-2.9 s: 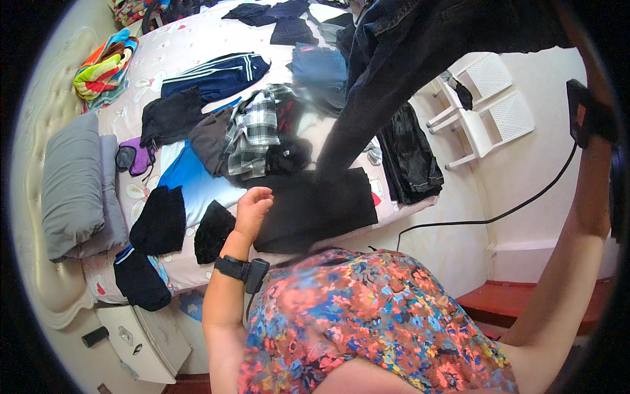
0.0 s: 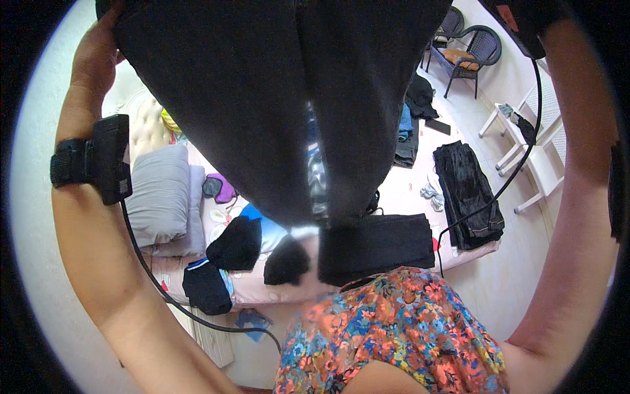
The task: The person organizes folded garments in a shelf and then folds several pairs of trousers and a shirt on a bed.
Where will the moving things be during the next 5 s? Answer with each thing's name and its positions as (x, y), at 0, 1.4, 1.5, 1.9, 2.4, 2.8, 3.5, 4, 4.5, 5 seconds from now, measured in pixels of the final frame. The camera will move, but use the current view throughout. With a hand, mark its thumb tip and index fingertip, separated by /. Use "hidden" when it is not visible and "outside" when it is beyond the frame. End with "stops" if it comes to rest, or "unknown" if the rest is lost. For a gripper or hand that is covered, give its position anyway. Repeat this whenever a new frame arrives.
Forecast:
dark blue jeans: (285, 84) (290, 131) (291, 134) (312, 148) (330, 176) (330, 181) (327, 180) (311, 168) (308, 148) (288, 135)

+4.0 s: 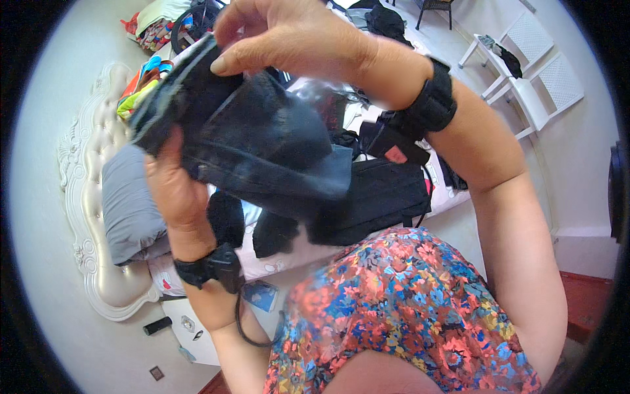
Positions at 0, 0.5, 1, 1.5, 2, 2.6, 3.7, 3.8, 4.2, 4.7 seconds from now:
dark blue jeans: (256, 133) (242, 112) (228, 97) (245, 106) (291, 93) (367, 122) (409, 154) (409, 154) (412, 168) (398, 191)
left hand: (173, 126)/(172, 102) (178, 113)/(166, 86) (282, 183)/(254, 165) (290, 208)/(259, 197) (220, 221)/(220, 213) (305, 234)/(305, 228) (326, 230)/(329, 229) (321, 234)/(325, 232) (315, 221)/(317, 221) (318, 245)/(317, 240)

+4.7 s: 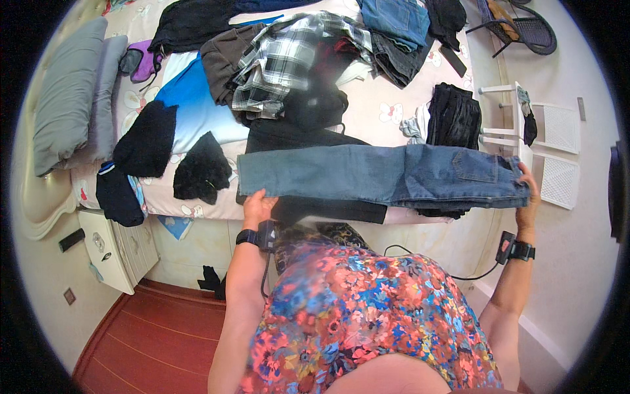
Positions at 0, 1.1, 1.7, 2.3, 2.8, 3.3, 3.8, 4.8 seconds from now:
dark blue jeans: (389, 175) (321, 175) (337, 182) (333, 178) (339, 183) (342, 178) (336, 189) (272, 122)
left hand: (265, 190)/(264, 183) (272, 198)/(262, 190) (285, 168)/(281, 161) (260, 177)/(250, 169) (298, 189)/(297, 185) (287, 179)/(270, 141) (278, 183)/(281, 140) (205, 184)/(207, 169)
right hand: (519, 183)/(520, 183) (403, 179)/(408, 170) (400, 178)/(409, 166) (405, 176)/(415, 163) (412, 176)/(415, 169) (409, 177)/(411, 166) (426, 211)/(423, 204) (316, 18)/(312, 14)

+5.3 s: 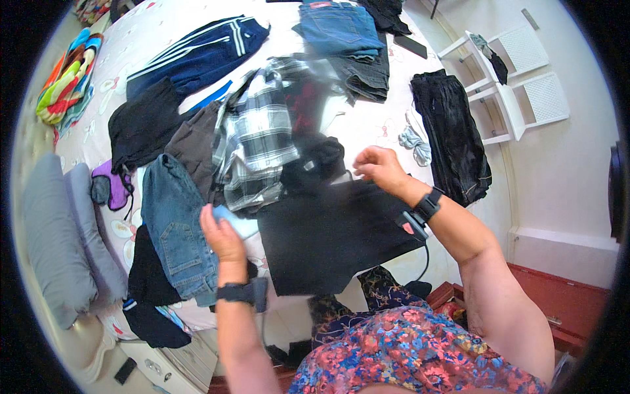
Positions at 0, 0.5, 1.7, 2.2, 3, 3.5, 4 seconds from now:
ripped blue jeans: (338, 27) (338, 27) (334, 29) (335, 33) (346, 50) (351, 133) (354, 141)
light blue elastic-waist jeans: hidden hidden hidden hidden (314, 62) (366, 89) (366, 89)
left hand: (222, 221)/(208, 205) (255, 211)/(233, 216) (261, 227)/(253, 224) (274, 234)/(264, 231) (271, 230)/(260, 228) (260, 221)/(249, 217) (257, 219)/(242, 216)
right hand: (359, 169)/(356, 163) (391, 92)/(392, 87) (363, 53)/(353, 33) (356, 58)/(344, 39) (384, 75)/(372, 63) (377, 172)/(368, 152) (384, 109)/(381, 96)

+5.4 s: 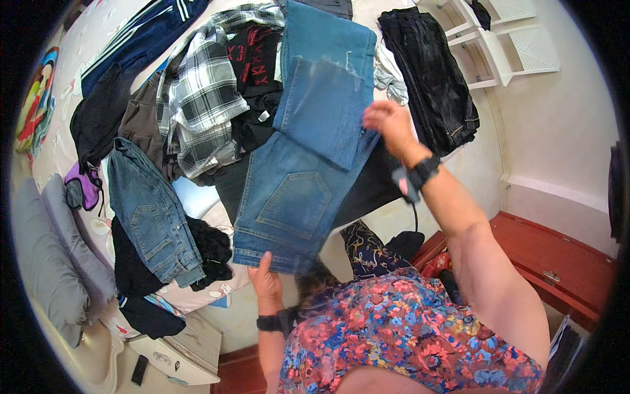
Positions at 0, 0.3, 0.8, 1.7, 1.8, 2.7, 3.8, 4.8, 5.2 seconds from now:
ripped blue jeans: (305, 172) (304, 170) (306, 166) (306, 162) (305, 163) (308, 157) (340, 174) (347, 172) (338, 144)
left hand: (271, 253)/(258, 240) (269, 253)/(256, 244) (268, 255)/(255, 246) (268, 254)/(255, 244) (268, 255)/(254, 245) (260, 258)/(247, 250) (233, 271)/(227, 268) (193, 271)/(197, 266) (161, 260)/(163, 251)
right hand: (375, 104)/(375, 101) (363, 93)/(363, 94) (352, 100)/(363, 93) (331, 178)/(318, 176) (335, 162)/(322, 159) (356, 61)/(362, 65) (486, 100)/(486, 105) (448, 29)/(441, 25) (453, 36)/(447, 31)

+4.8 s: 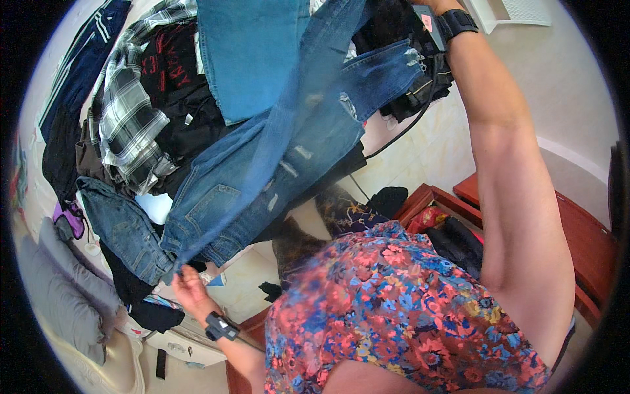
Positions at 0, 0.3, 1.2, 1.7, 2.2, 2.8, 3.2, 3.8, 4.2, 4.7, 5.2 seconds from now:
ripped blue jeans: (281, 163) (261, 137) (308, 156) (306, 153) (312, 150) (238, 193) (259, 177) (260, 174) (259, 171) (260, 228) (308, 105)
light blue elastic-waist jeans: (248, 51) (248, 51) (248, 51) (248, 51) (248, 51) (248, 51) (248, 51) (264, 33) (265, 27) (142, 128) (241, 192)
left hand: (175, 275)/(178, 269) (144, 274)/(145, 265) (199, 285)/(198, 283) (187, 275)/(178, 267) (227, 162)/(220, 136) (192, 254)/(202, 237) (212, 246)/(206, 238) (247, 231)/(221, 217) (248, 230)/(221, 216) (231, 226)/(227, 219) (231, 237)/(221, 225)
right hand: outside outside (429, 82)/(428, 84) (430, 75)/(429, 72) (472, 68)/(473, 63) (286, 216)/(273, 206) (341, 129)/(341, 119) (314, 61)/(321, 61) (302, 41)/(301, 33) (289, 180)/(280, 169) (340, 152)/(333, 144)

